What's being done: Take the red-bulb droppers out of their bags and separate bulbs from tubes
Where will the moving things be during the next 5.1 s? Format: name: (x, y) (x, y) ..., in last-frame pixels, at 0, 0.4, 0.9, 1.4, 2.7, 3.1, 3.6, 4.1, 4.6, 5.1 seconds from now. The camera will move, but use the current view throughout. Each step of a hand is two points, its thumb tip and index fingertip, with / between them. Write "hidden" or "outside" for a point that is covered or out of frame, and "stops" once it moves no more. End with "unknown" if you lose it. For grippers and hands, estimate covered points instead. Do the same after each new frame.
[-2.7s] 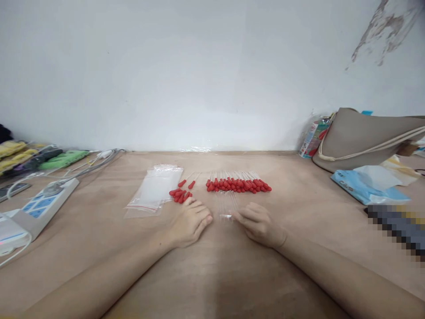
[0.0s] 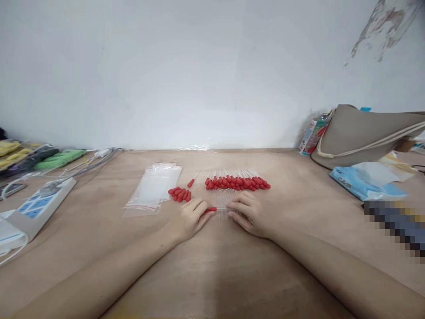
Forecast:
red rubber bulb: (211, 209) (216, 212) (216, 216) (215, 220) hidden hidden (172, 187) stops
clear dropper tube: (224, 209) (225, 211) (224, 216) (224, 218) (237, 200) (236, 202) hidden hidden hidden hidden
red rubber bulb: (191, 183) (191, 183) (191, 183) (191, 183) (191, 183) (198, 194) (209, 209) (214, 213) (217, 218) (197, 201)
clear dropper tube: (196, 174) (196, 174) (196, 174) (196, 174) (196, 174) (196, 174) (226, 208) (225, 213) (225, 217) (224, 221)
left hand: (211, 213)/(209, 213) (219, 215)/(219, 209) (219, 217)/(213, 216) (217, 219)/(212, 219) (190, 180)/(185, 181) (192, 176)/(186, 180) (210, 212)/(205, 213) (218, 217)/(220, 208) (221, 220)/(215, 220) (218, 223)/(213, 226)
right hand: (232, 213)/(227, 207) (229, 215)/(223, 211) (231, 218)/(226, 218) (234, 221)/(226, 218) (242, 205)/(236, 200) (241, 205)/(237, 198) (238, 210)/(235, 199) (227, 215)/(227, 214) (229, 219)/(230, 219) (231, 221)/(227, 219)

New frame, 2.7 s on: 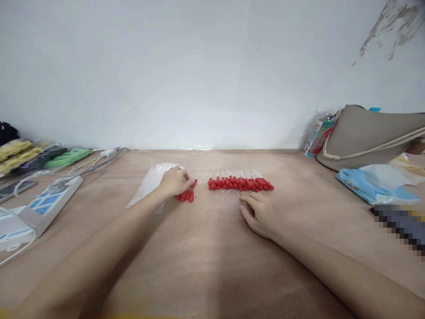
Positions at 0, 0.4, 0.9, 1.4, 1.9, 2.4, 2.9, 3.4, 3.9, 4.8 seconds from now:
red rubber bulb: (194, 183) (201, 194) (211, 210) (216, 214) (219, 219) (199, 201) (185, 189) (174, 179) hidden hidden
clear dropper tube: (199, 174) (198, 174) (228, 209) (227, 214) (227, 218) (226, 222) (237, 205) (243, 198) (239, 202) hidden
left hand: (193, 181)/(187, 181) (194, 177)/(188, 181) (212, 212)/(207, 213) (220, 218)/(222, 209) (223, 221)/(217, 221) (220, 224)/(215, 226) (204, 211)/(203, 216) (183, 180)/(180, 183) (190, 176)/(186, 178) (205, 176)/(201, 179)
right hand: (244, 207)/(239, 201) (243, 206)/(239, 199) (240, 211)/(237, 200) (229, 217)/(229, 215) (231, 220)/(232, 220) (233, 222)/(229, 220) (247, 209)/(242, 206) (250, 198)/(244, 196) (243, 204)/(240, 201) (240, 205)/(237, 201)

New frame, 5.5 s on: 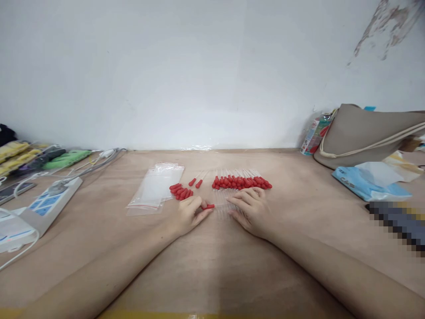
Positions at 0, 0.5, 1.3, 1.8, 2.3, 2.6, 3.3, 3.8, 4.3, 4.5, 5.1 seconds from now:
red rubber bulb: (209, 206) (218, 214) (189, 193) (175, 182) (175, 176) hidden hidden hidden hidden hidden hidden
clear dropper tube: (224, 206) (225, 214) (241, 196) (241, 200) (239, 204) hidden hidden hidden hidden hidden hidden
red rubber bulb: (192, 183) (192, 183) (192, 183) (192, 183) (192, 183) (192, 181) (192, 178) (210, 207) (218, 216) hidden hidden
clear dropper tube: (200, 173) (200, 173) (200, 173) (200, 173) (200, 173) (199, 173) (203, 172) (224, 207) (224, 216) (224, 218) (224, 224)
left hand: (210, 210)/(204, 211) (220, 217)/(219, 215) (186, 189)/(191, 194) (184, 184)/(181, 181) (185, 175)/(181, 177) (195, 181)/(189, 182) (195, 179)/(193, 180) (210, 210)/(209, 210) (220, 218)/(219, 220) (221, 219)/(215, 225) (218, 222)/(211, 231)
right hand: (232, 210)/(228, 200) (229, 214)/(228, 214) (250, 199)/(243, 195) (248, 199)/(244, 201) (241, 207)/(242, 205) (240, 208)/(240, 205) (237, 204)/(236, 201) (233, 212)/(230, 201) (229, 217)/(227, 214) (230, 220)/(229, 220) (232, 226)/(228, 221)

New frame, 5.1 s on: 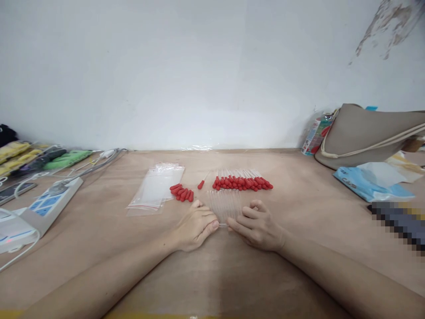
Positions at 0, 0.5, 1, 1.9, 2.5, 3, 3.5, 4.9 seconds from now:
clear dropper tube: (224, 225) (235, 210) (245, 197) (238, 201) hidden hidden hidden hidden
red rubber bulb: (201, 184) (201, 184) (201, 184) (201, 184) (203, 187) (204, 190) (213, 211) hidden
clear dropper tube: (207, 175) (207, 175) (207, 175) (207, 175) (207, 176) (225, 187) (225, 211) (244, 195)
left hand: (218, 223)/(211, 232) (205, 212)/(201, 224) (174, 176)/(177, 175) (181, 175)/(177, 178) (204, 183)/(198, 187) (203, 191)/(203, 191) (212, 214)/(216, 211) (182, 179)/(186, 179)
right hand: (233, 227)/(228, 222) (247, 213)/(238, 206) (251, 201)/(245, 197) (244, 199)/(242, 206) (242, 199)/(239, 205) (252, 188)/(252, 181) (230, 214)/(227, 211) (252, 197)/(248, 194)

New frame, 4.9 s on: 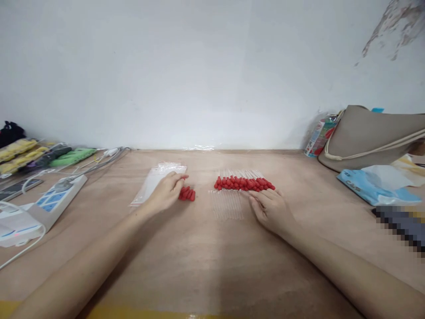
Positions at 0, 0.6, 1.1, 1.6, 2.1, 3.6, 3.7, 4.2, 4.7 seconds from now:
clear dropper tube: (246, 195) (246, 200) (241, 203) hidden hidden hidden hidden hidden hidden
red rubber bulb: hidden hidden hidden hidden (211, 180) (220, 231) (220, 231) (189, 195) (171, 174)
clear dropper tube: hidden hidden hidden hidden (217, 171) (226, 229) (226, 230) (248, 194) (244, 200)
left hand: (184, 179)/(189, 178) (180, 180)/(176, 180) (188, 171)/(185, 174) (223, 175)/(214, 181) (217, 172)/(211, 180) (221, 231)/(213, 234) (220, 231)/(214, 235) (181, 181)/(183, 191) (178, 179)/(177, 178)
right hand: (254, 197)/(250, 195) (253, 199)/(247, 195) (246, 206)/(243, 204) (244, 203)/(247, 210) (246, 199)/(242, 198) (233, 231)/(230, 227) (235, 231)/(230, 228) (256, 200)/(250, 194) (251, 206)/(246, 207)

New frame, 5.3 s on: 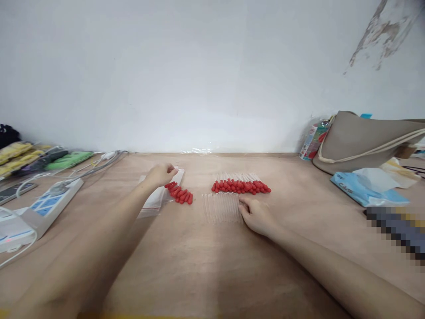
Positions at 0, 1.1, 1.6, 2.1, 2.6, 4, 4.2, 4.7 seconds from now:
red rubber bulb: hidden (213, 185) (199, 205) (210, 218) (214, 230) (172, 182) (171, 182) (169, 186)
clear dropper tube: hidden (216, 176) (218, 199) (221, 218) (221, 229) (239, 206) (238, 207) hidden
left hand: (178, 170)/(175, 173) (217, 180)/(214, 178) (204, 206)/(201, 209) (213, 224)/(214, 219) (215, 230)/(211, 231) (178, 182)/(174, 182) (178, 180)/(173, 183) (205, 184)/(202, 185)
right hand: (244, 206)/(243, 211) (239, 210)/(242, 214) (243, 202)/(242, 186) (225, 221)/(223, 218) (227, 230)/(228, 230) (243, 207)/(243, 212) stops

